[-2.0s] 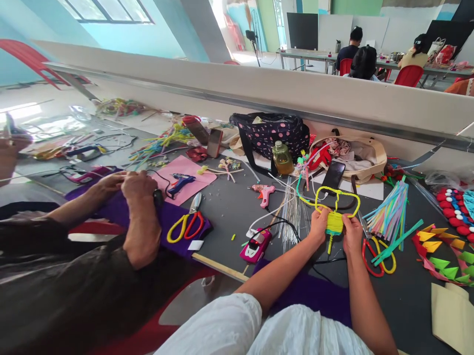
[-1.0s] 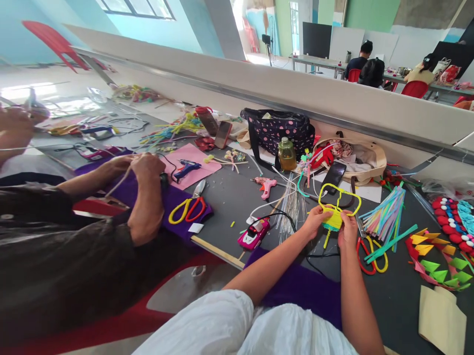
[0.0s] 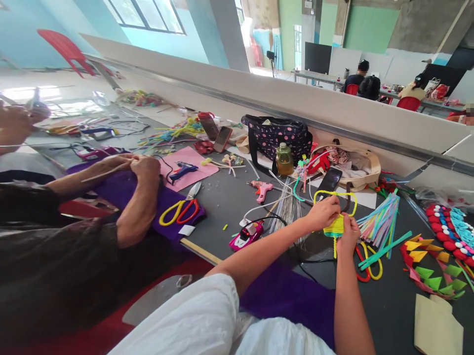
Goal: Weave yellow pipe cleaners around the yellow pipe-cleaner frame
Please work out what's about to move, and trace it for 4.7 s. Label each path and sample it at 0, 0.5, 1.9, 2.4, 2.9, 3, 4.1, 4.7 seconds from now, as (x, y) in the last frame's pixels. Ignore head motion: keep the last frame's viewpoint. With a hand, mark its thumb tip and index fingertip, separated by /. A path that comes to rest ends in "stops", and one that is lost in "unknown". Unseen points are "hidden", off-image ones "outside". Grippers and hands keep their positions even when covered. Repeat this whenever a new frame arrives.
yellow pipe-cleaner frame with yellow and green weaving: (335, 221) (337, 219) (335, 222) (334, 220) (337, 219) (337, 218) (328, 218) (320, 213)
left hand: (338, 215)/(340, 217) (343, 213)/(343, 214) (340, 211)/(337, 217) (327, 205)/(328, 208) unknown
right hand: (347, 216)/(343, 216) (349, 216)/(345, 221) (348, 216)/(345, 222) (346, 216)/(344, 222) (350, 217)/(347, 220) (351, 217)/(348, 220) (336, 217)/(338, 218) (344, 215)/(343, 217)

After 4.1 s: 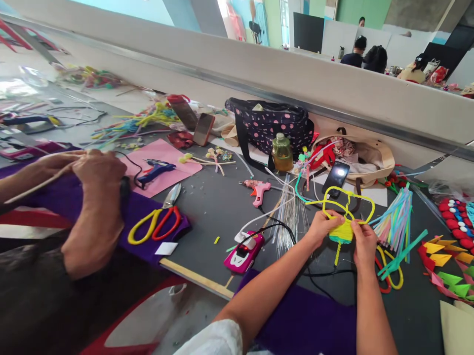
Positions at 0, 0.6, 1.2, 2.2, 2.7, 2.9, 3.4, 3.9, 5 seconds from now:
yellow pipe-cleaner frame with yellow and green weaving: (344, 223) (334, 218) (336, 224) (337, 224) (335, 222) (334, 221) (338, 224) (334, 221) (342, 228)
left hand: (347, 220)/(343, 221) (340, 217)/(336, 219) (343, 222)/(338, 224) (342, 224)/(339, 223) (340, 221)/(338, 221) (338, 220)/(336, 219) (341, 224)/(339, 223) (336, 218)/(336, 218) (342, 227)/(342, 227)
right hand: (353, 222)/(353, 222) (363, 220)/(359, 221) (348, 224)/(348, 224) (347, 207)/(345, 204) (363, 205)/(368, 197) (365, 209)/(364, 201) (359, 208)/(357, 206) unknown

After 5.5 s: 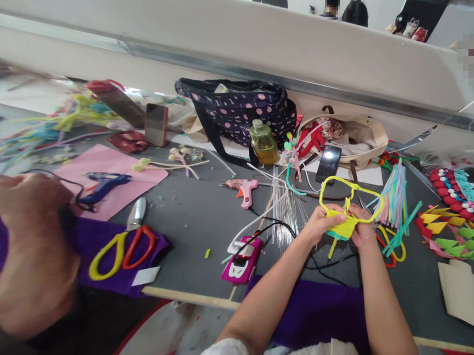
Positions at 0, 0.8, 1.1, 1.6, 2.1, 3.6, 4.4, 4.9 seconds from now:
yellow pipe-cleaner frame with yellow and green weaving: (345, 218) (336, 208) (335, 207) (334, 209) (334, 209) (339, 213) (342, 213) (345, 214)
left hand: (348, 219)/(347, 216) (338, 206)/(334, 201) (336, 204)/(331, 202) (333, 202)/(331, 203) (334, 203)/(331, 204) (336, 204)/(334, 205) (337, 204)/(336, 203) (341, 209)/(340, 208)
right hand: (348, 208)/(351, 213) (348, 210)/(346, 207) (345, 209)/(344, 205) (345, 209)/(345, 206) (344, 210)/(344, 206) (342, 210)/(343, 211) (344, 208)/(345, 209) (347, 207)/(347, 209)

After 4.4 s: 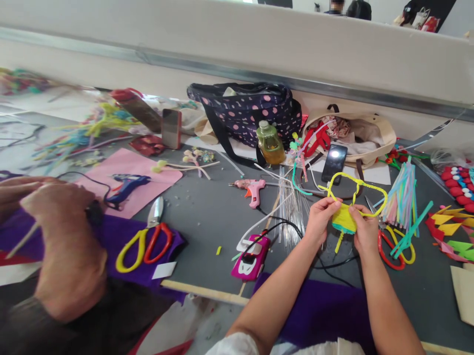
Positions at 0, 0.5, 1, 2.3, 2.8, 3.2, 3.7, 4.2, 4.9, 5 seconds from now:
left hand: (342, 204)/(341, 202) (347, 209)/(345, 208) (346, 212)/(345, 210) (327, 196)/(331, 197) (340, 202)/(345, 206) (335, 200)/(336, 210) (332, 199)/(332, 211) (331, 198)/(333, 208) (339, 201)/(337, 214) (338, 201)/(337, 214)
right hand: (350, 208)/(351, 208) (353, 207)/(353, 208) (355, 207)/(356, 208) (358, 206)/(358, 209) (354, 208)/(354, 210) (360, 205)/(353, 205) (354, 208)/(354, 209) stops

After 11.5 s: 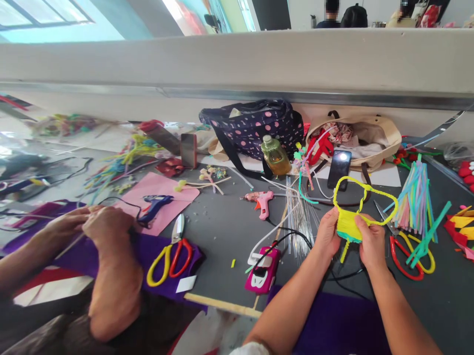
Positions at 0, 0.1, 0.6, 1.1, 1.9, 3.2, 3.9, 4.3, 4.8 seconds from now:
right hand: (356, 218)/(354, 216) (356, 218)/(354, 217) (355, 220)/(351, 222) (355, 220)/(350, 218) (366, 209)/(363, 211) unknown

